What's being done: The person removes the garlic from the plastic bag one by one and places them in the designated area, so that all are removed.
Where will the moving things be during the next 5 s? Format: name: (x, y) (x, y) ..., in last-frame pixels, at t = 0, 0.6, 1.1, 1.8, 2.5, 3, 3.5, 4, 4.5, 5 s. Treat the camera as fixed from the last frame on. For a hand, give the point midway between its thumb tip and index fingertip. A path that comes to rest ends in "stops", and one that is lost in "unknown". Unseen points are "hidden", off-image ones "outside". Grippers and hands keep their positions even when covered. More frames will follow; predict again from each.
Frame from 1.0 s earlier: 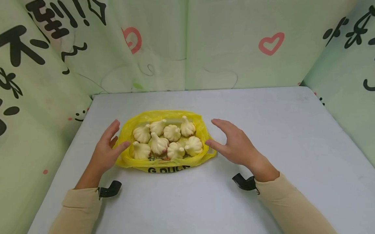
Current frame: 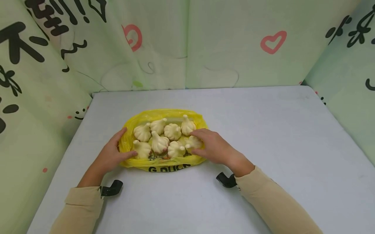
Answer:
white garlic bulb: (193, 144) (189, 145) (189, 146) (204, 126) (225, 117) (227, 113) (229, 111) (229, 109) (227, 107) (226, 106)
right hand: (196, 142) (195, 142) (193, 142) (208, 126) (226, 113) (233, 112) (235, 111) (235, 110) stops

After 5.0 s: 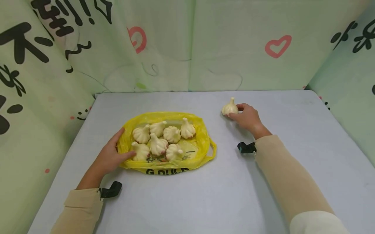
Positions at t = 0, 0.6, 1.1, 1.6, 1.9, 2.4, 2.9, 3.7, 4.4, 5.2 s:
right hand: (236, 111) (235, 111) (237, 110) (238, 110) (237, 110) (236, 108) (223, 109) (196, 124) stops

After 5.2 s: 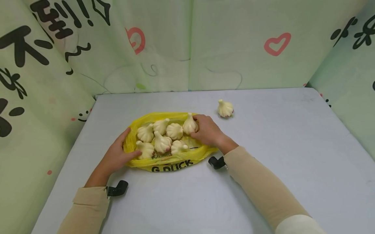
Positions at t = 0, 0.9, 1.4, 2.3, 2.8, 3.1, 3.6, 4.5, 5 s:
white garlic bulb: (190, 125) (203, 113) (228, 108) (248, 105) (245, 107) (244, 108) stops
right hand: (196, 124) (211, 114) (234, 109) (255, 105) (252, 108) (251, 109) (249, 109) (252, 106) (233, 107)

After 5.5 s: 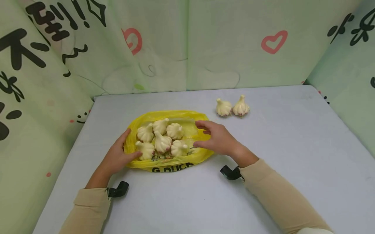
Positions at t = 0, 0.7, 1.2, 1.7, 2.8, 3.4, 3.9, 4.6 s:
white garlic bulb: (179, 148) (179, 148) (179, 148) (179, 149) (198, 132) (222, 120) (245, 109) (263, 108)
right hand: (199, 133) (186, 144) (184, 146) (184, 147) (203, 131) (228, 118) (253, 106) (270, 103)

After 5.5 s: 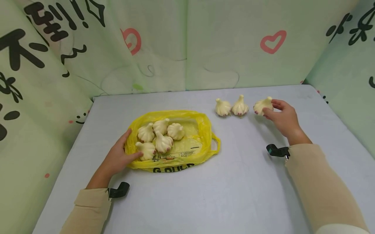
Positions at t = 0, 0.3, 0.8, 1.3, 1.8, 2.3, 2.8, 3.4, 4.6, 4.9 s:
right hand: (270, 104) (267, 103) (266, 101) (265, 104) (264, 105) (268, 105) (259, 99) (208, 120) (187, 130) (187, 130)

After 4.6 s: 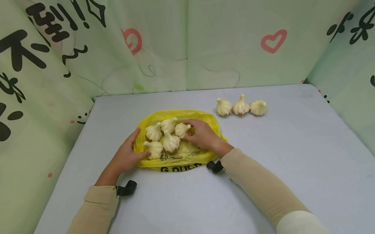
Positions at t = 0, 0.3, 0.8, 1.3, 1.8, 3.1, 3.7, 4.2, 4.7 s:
white garlic bulb: (182, 131) (183, 130) (184, 131) (186, 128) (195, 120) (237, 105) (263, 98) (276, 95) (282, 97)
right hand: (188, 130) (188, 130) (189, 130) (191, 128) (201, 120) (244, 103) (269, 98) (282, 93) (288, 94)

